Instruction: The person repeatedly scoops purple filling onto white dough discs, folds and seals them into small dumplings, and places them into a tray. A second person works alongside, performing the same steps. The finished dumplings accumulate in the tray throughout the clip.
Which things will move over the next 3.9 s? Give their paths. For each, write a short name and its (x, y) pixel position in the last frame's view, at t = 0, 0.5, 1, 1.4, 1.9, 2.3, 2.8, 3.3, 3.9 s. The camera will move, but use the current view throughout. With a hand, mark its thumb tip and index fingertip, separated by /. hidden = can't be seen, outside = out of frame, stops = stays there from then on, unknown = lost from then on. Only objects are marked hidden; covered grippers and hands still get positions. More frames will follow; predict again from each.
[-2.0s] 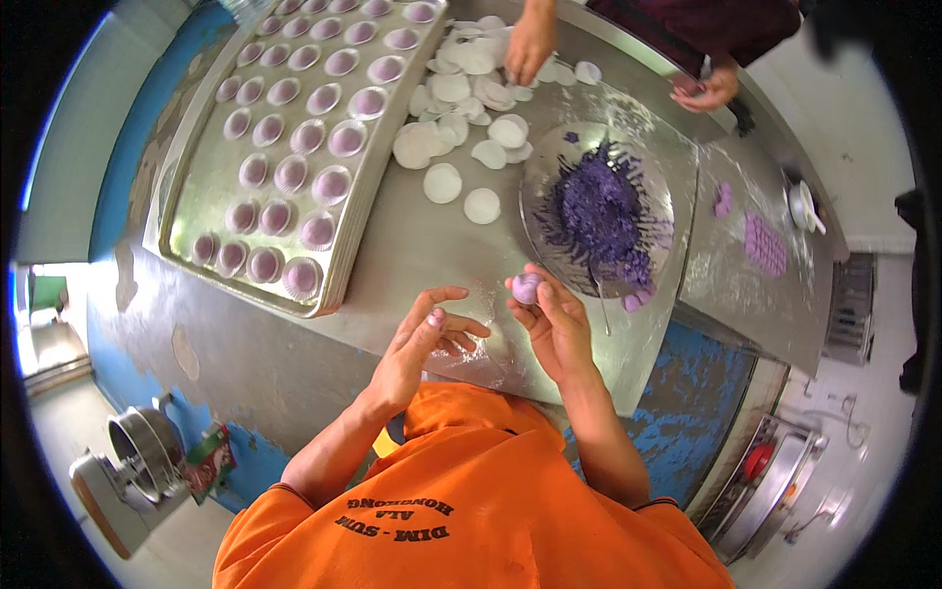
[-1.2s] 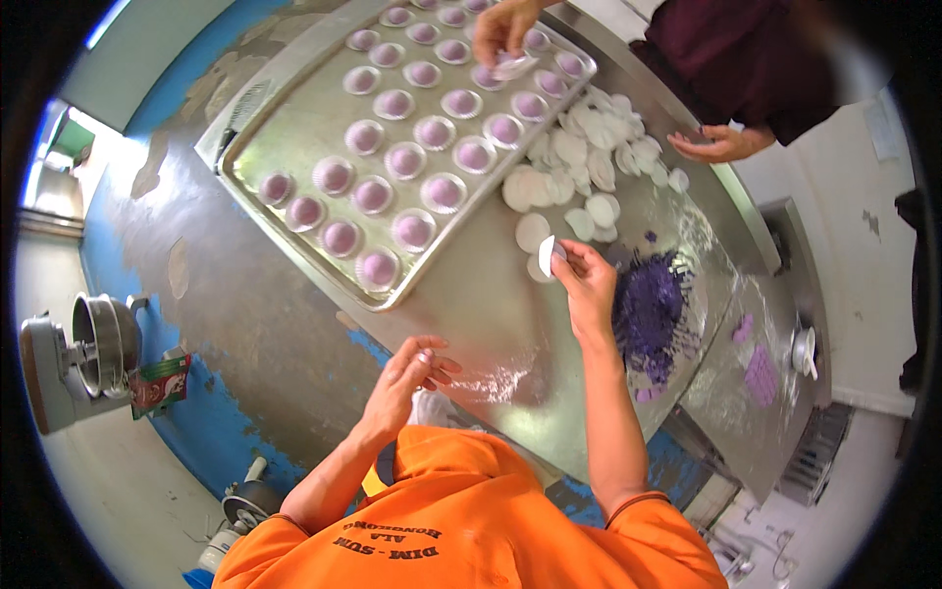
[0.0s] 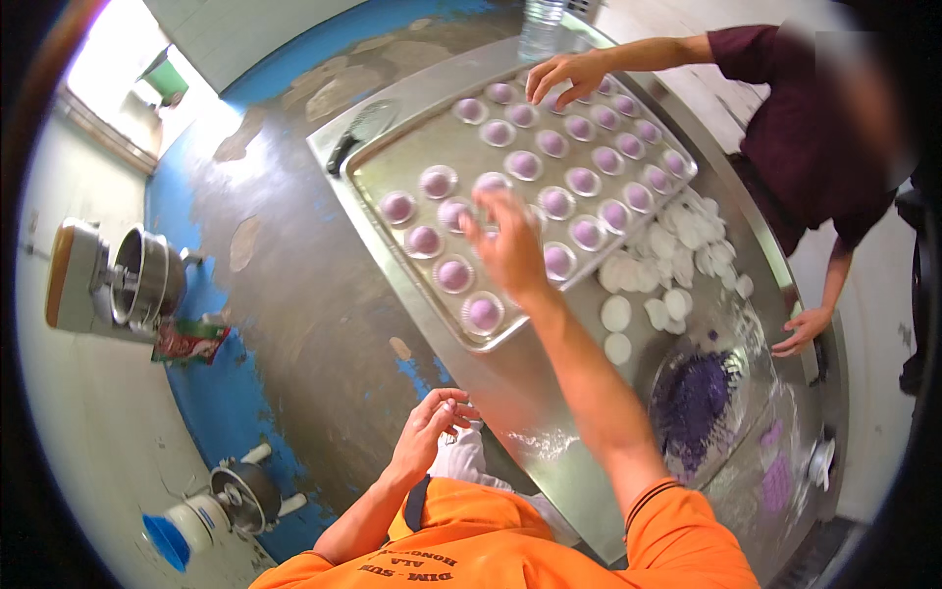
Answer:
purple dough piece: (672, 478) (672, 478) (669, 486) (594, 476) (587, 470) (585, 469) (583, 469) (571, 480) (606, 454)
left hand: (451, 402)/(467, 399) (576, 387)/(579, 393) (612, 434)/(606, 435) (594, 409)/(592, 411) (583, 407)/(580, 408) (574, 400)/(571, 401) (575, 404)/(574, 401) (585, 407)/(584, 403) (593, 458)/(598, 446)
right hand: (467, 227)/(476, 204) (613, 501)/(617, 500) (653, 480)/(670, 479) (573, 475)/(586, 466) (564, 469)/(579, 456) (538, 438)/(576, 409) (572, 460)/(590, 442) (556, 477)/(567, 464) (617, 465)/(624, 464)

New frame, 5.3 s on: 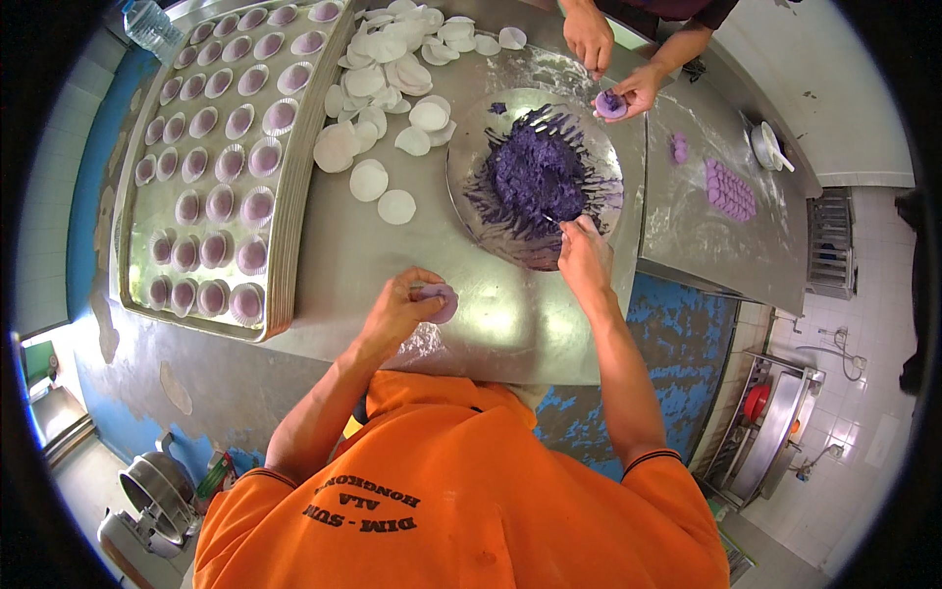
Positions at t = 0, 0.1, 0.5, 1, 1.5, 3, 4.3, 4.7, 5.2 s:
purple dough piece: (436, 302) (437, 303) (437, 302) (461, 287) (503, 260) (480, 327) (495, 357) (495, 362) (500, 336)
thin metal spatula: (553, 221) (552, 226) (549, 228) (533, 253) (531, 266) (566, 281) stops
left hand: (440, 302)/(445, 288) (442, 303)/(447, 289) (442, 300)/(449, 290) (461, 282)/(471, 272) (503, 245)/(514, 241) (482, 344)/(490, 303) (488, 364)/(513, 327) (485, 357)/(506, 337) (504, 346)/(521, 318)
right hand: (568, 238)/(565, 231) (566, 240)/(562, 234) (564, 240)/(561, 235) (543, 262)/(541, 252) (550, 286)/(545, 268) (504, 352)/(513, 345) (521, 365)/(531, 353) (517, 373)/(527, 361) (524, 355)/(533, 343)

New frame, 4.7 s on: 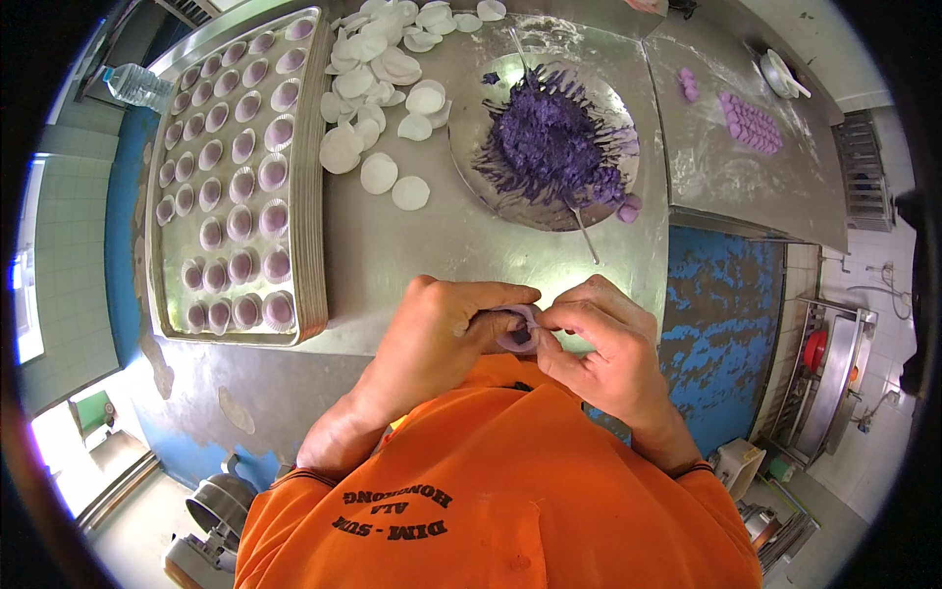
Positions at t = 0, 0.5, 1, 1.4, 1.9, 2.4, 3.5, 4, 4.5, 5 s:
purple dough piece: (517, 327) (519, 299) (522, 307) (524, 295) (527, 295) (523, 282) (521, 325) (520, 329) (521, 333) (516, 341)
left hand: (506, 323)/(527, 300) (525, 309)/(539, 278) (509, 309)/(533, 278) (521, 298)/(541, 254) (512, 296)/(536, 266) (507, 277)/(538, 270) (508, 280)/(534, 306) (505, 272)/(532, 318) (514, 281)/(536, 322) (494, 280)/(530, 340)
right hand: (541, 335)/(547, 321) (547, 316)/(553, 301) (542, 317)/(541, 300) (545, 306)/(552, 293) (537, 309)/(542, 295) (530, 311)/(544, 303) (531, 333)/(545, 322) (527, 349)/(543, 333) (525, 344)/(541, 328) (506, 368)/(528, 339)

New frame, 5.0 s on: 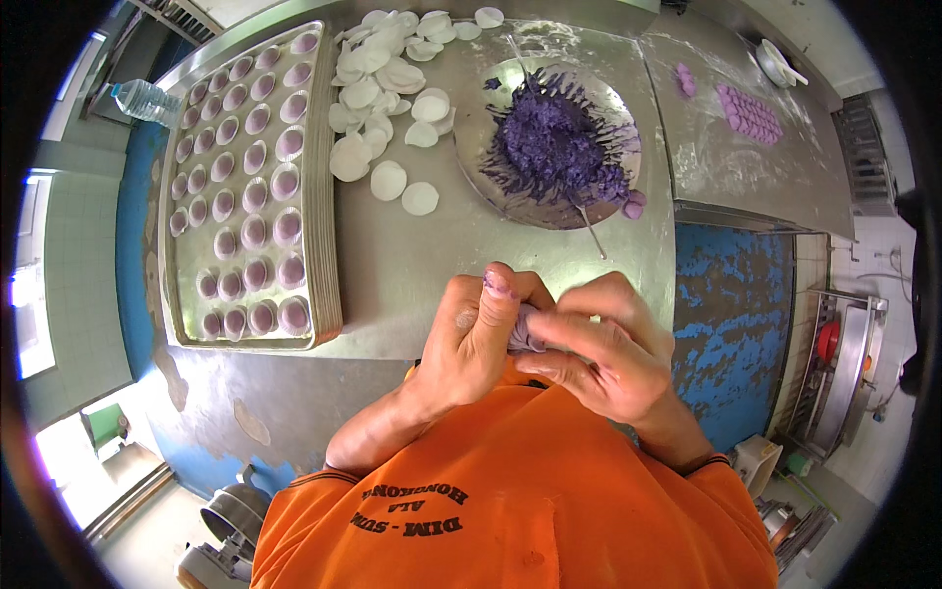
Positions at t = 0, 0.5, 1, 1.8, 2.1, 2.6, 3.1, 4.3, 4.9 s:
purple dough piece: (525, 328) (527, 325) (521, 324) (521, 322) (523, 306) (446, 235) (431, 200) (185, 329) (190, 323)
white paper liner: (419, 199) (419, 199) (419, 199) (419, 199) (419, 199) (419, 199) (428, 205) (187, 330) (190, 323)
left hand: (502, 267)/(539, 329) (503, 260)/(542, 332) (490, 284)/(532, 321) (476, 247)/(555, 279) (491, 275)/(529, 244) (359, 336)/(398, 298) (343, 361)/(378, 325) (346, 421)/(366, 388) (342, 341)/(382, 311)
right hand: (517, 355)/(537, 325) (516, 346)/(533, 320) (523, 343)/(540, 320) (508, 355)/(530, 299) (507, 332)/(530, 273) (457, 228)/(447, 216) (431, 205)/(424, 186) (192, 320)/(181, 311) (565, 317)/(568, 315)

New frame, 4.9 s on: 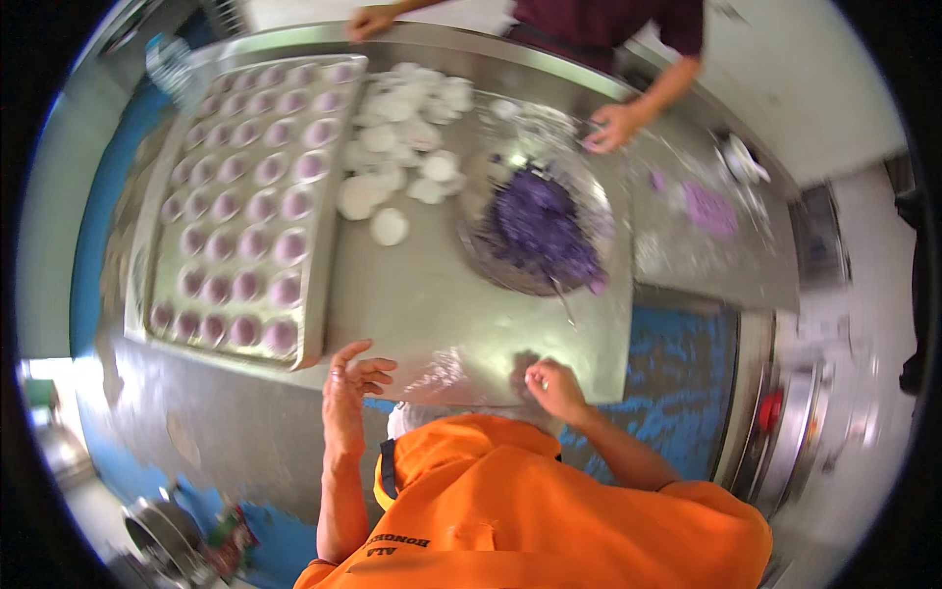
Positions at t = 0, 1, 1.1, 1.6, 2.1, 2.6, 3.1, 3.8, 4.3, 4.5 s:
purple dough piece: (596, 286) (577, 327) (569, 331) (476, 355) (482, 359) (488, 363) (487, 372) (478, 354) (457, 330) (457, 332)
thin metal spatula: (564, 302) (564, 302) (564, 302) (564, 302) (564, 302) (564, 302) (564, 302) (564, 302) (558, 265) (551, 247)
left hand: (335, 366)/(369, 346) (425, 322)/(447, 321) (421, 321)/(444, 319) (414, 323)/(439, 319) (382, 327)/(410, 324) (382, 323)/(415, 318) unknown
right hand: (526, 377)/(528, 375) (564, 334)/(568, 327) (561, 337)/(564, 331) (471, 364)/(468, 353) (438, 372)/(443, 320) (488, 355)/(488, 325) (489, 377)/(487, 365) (523, 331)/(528, 322) (572, 273)/(570, 266) (567, 262)/(566, 260)

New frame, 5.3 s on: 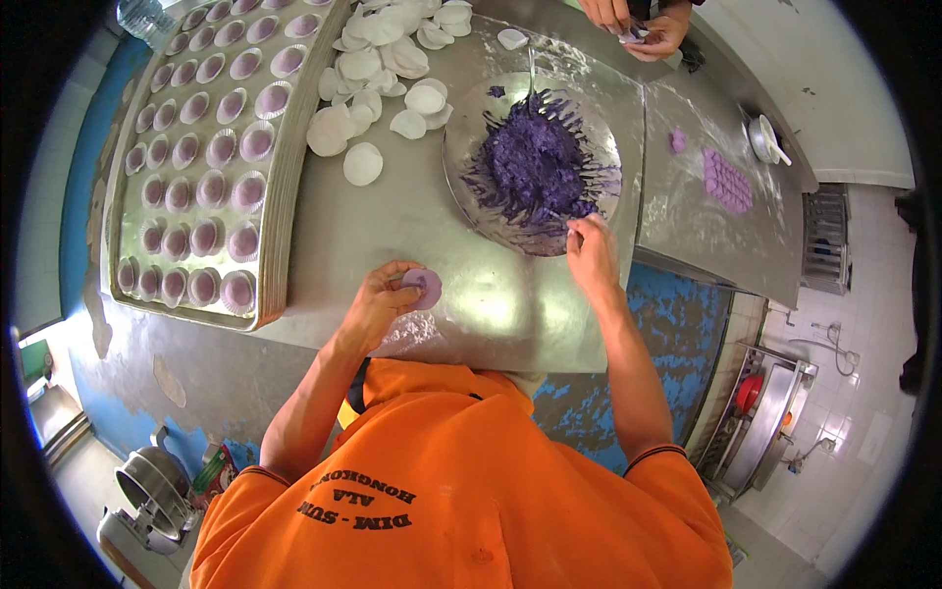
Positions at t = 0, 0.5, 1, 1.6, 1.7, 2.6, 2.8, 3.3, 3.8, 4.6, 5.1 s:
purple dough piece: (419, 287) (436, 277) (466, 239) (449, 248) (447, 263) (462, 343) (461, 351) (467, 345) (472, 352) (480, 328) (483, 337)
thin metal spatula: (559, 221) (523, 249) (498, 251) (553, 241) (544, 244) (562, 291) stops
left hand: (419, 288)/(426, 270) (435, 274)/(442, 259) (482, 243)/(471, 219) (452, 252)/(452, 226) (448, 269)/(449, 239) (452, 344)/(471, 313) (451, 342)/(480, 314) (457, 348)/(493, 315) (460, 340)/(483, 321) (481, 334)/(494, 307) (462, 334)/(496, 307)
right hand: (571, 234)/(570, 228) (529, 252)/(527, 247) (510, 276)/(509, 258) (555, 266)/(557, 247) (538, 276)/(541, 258) (494, 360)/(507, 347) (492, 366)/(505, 352) (495, 359)/(505, 344) (497, 364)/(507, 352) (503, 340)/(514, 333) (497, 346)/(502, 341)

